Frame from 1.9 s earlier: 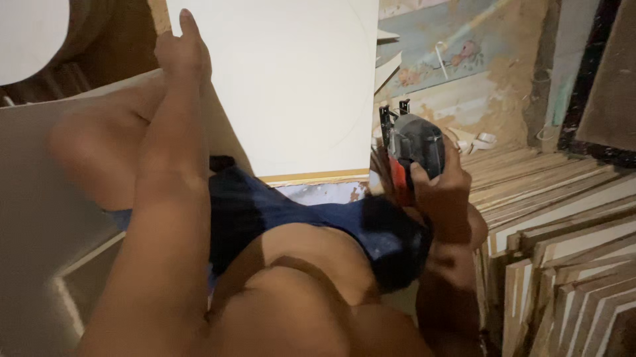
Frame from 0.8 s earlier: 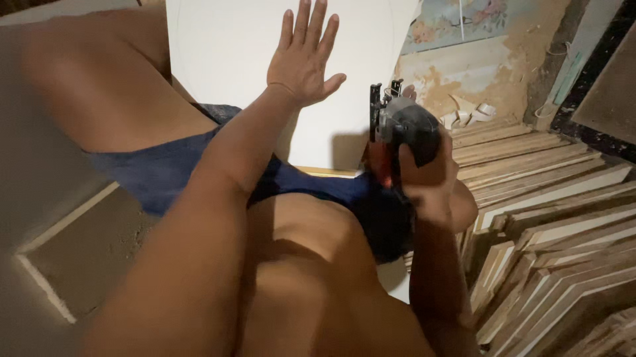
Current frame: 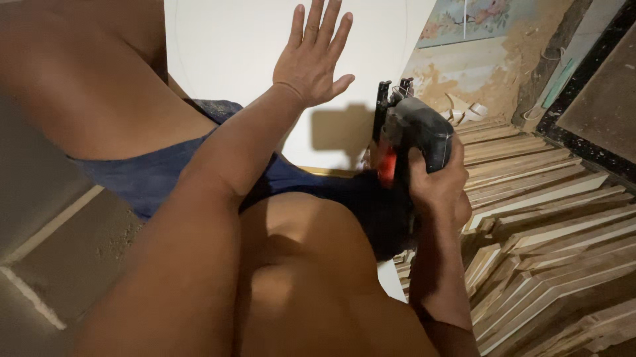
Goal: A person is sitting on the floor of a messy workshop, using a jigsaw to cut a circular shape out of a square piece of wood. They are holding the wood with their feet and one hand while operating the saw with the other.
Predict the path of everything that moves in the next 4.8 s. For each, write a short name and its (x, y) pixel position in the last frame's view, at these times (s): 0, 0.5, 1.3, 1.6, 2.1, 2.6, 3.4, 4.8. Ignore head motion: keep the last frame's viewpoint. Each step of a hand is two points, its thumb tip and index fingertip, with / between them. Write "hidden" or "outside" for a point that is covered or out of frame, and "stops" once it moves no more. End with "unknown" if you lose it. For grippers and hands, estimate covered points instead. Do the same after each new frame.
black and red jigsaw: (412, 137) (415, 134) (416, 125) (416, 121) (414, 116) (418, 111) (427, 99) (442, 70)
right hand: (415, 151)/(446, 136) (421, 148)/(450, 127) (423, 138)/(452, 119) (423, 136)/(457, 113) (423, 130)/(454, 114) (426, 126)/(457, 108) (436, 110)/(469, 92) (452, 81)/(488, 55)

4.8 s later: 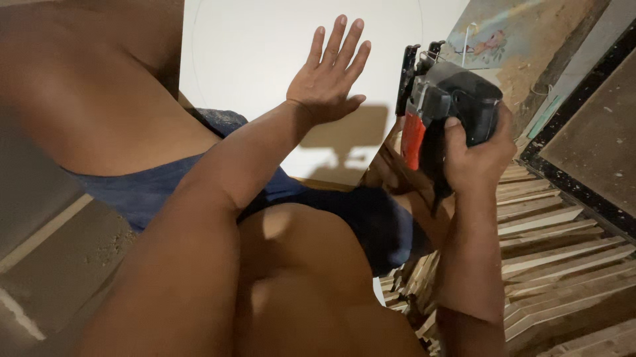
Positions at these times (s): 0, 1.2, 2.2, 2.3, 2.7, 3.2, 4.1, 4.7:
black and red jigsaw: (447, 109) (456, 82) (463, 63) (463, 61) (464, 53) (464, 42) (467, 23) (468, 8)
white wooden board: (306, 69) (308, 65) (310, 63) (310, 63) (311, 61) (309, 62) (309, 58) (308, 56)
right hand: (456, 121)/(491, 101) (469, 95)/(498, 68) (475, 75)/(507, 38) (475, 69)/(509, 36) (476, 63)/(511, 28) (476, 52)/(512, 15) (479, 36)/outside (480, 22)/outside

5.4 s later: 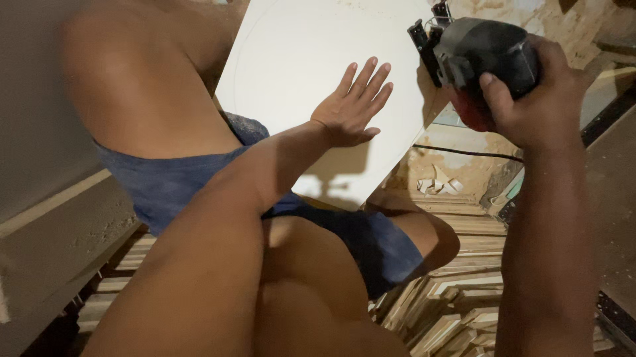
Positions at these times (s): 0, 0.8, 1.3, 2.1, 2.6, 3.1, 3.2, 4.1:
black and red jigsaw: (480, 64) (480, 51) (480, 43) (475, 34) (468, 28) (449, 36) (448, 38) (433, 48)
left hand: (378, 133)/(391, 84) (378, 134)/(393, 84) (379, 133)/(394, 85) (380, 135)/(395, 87) (379, 134)/(393, 86) (379, 132)/(392, 87) (379, 132)/(390, 91) (309, 36)/(273, 10)
right hand: (489, 79)/(523, 43) (492, 64)/(529, 21) (493, 55)/(524, 15) (489, 49)/(514, 1) (479, 40)/outside (460, 29)/(495, 0) (459, 29)/outside (440, 12)/outside

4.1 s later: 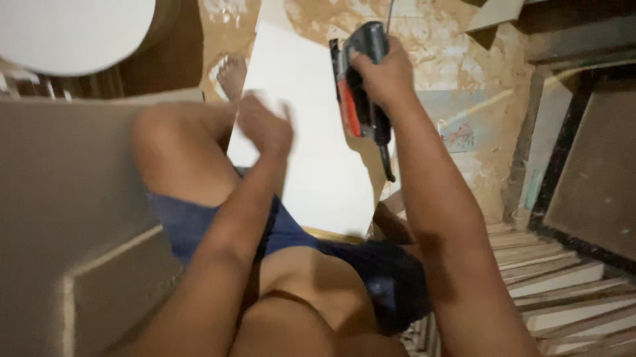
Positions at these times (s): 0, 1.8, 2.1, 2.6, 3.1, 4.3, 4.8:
black and red jigsaw: (362, 79) (399, 217) (399, 224) (395, 216) (398, 214) (401, 203) (403, 197)
white wooden board: (303, 134) (307, 143) (306, 160) (304, 162) (303, 161) (304, 157) (305, 156)
left hand: (281, 102)/(251, 92) (355, 128)/(348, 103) (349, 174)/(345, 132) stops
right hand: (354, 55)/(372, 42) (400, 231)/(423, 213) (402, 231)/(421, 218) (400, 227)/(422, 213) (404, 227)/(427, 214) (407, 213)/(429, 200) (410, 208)/(431, 195)

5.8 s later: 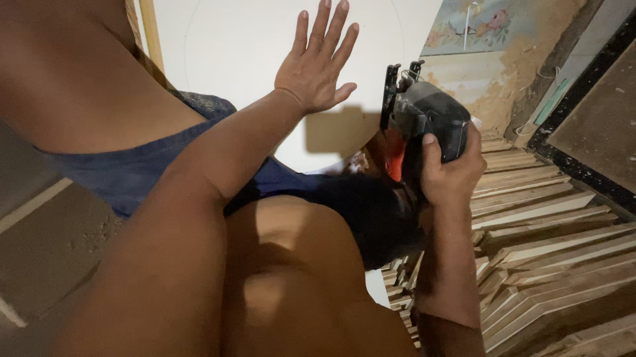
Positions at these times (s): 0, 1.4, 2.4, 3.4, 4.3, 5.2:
black and red jigsaw: (424, 121) (433, 101) (435, 89) (438, 76) (438, 61) (438, 43)
right hand: (433, 137)/(462, 118) (442, 118)/(470, 95) (447, 104)/(477, 78) (450, 89)/(476, 62) (454, 77)/(479, 43) (452, 57)/(478, 19)

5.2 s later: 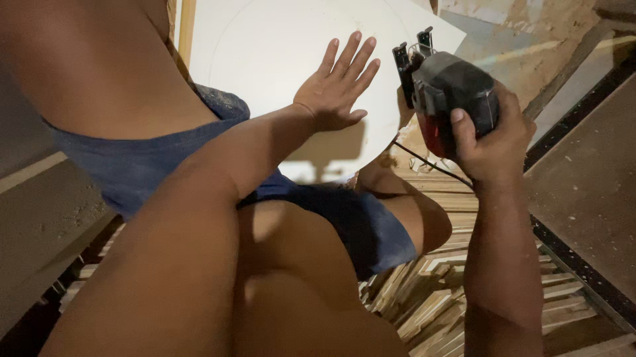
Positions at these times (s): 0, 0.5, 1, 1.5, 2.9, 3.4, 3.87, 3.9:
black and red jigsaw: (449, 96) (448, 89) (450, 82) (448, 75) (445, 56) (446, 44) (442, 42) (441, 43)
right hand: (460, 111)/(486, 84) (460, 105)/(485, 77) (461, 98)/(488, 67) (460, 92)/(485, 59) (456, 74)/(488, 30) (461, 60)/(483, 16) stops

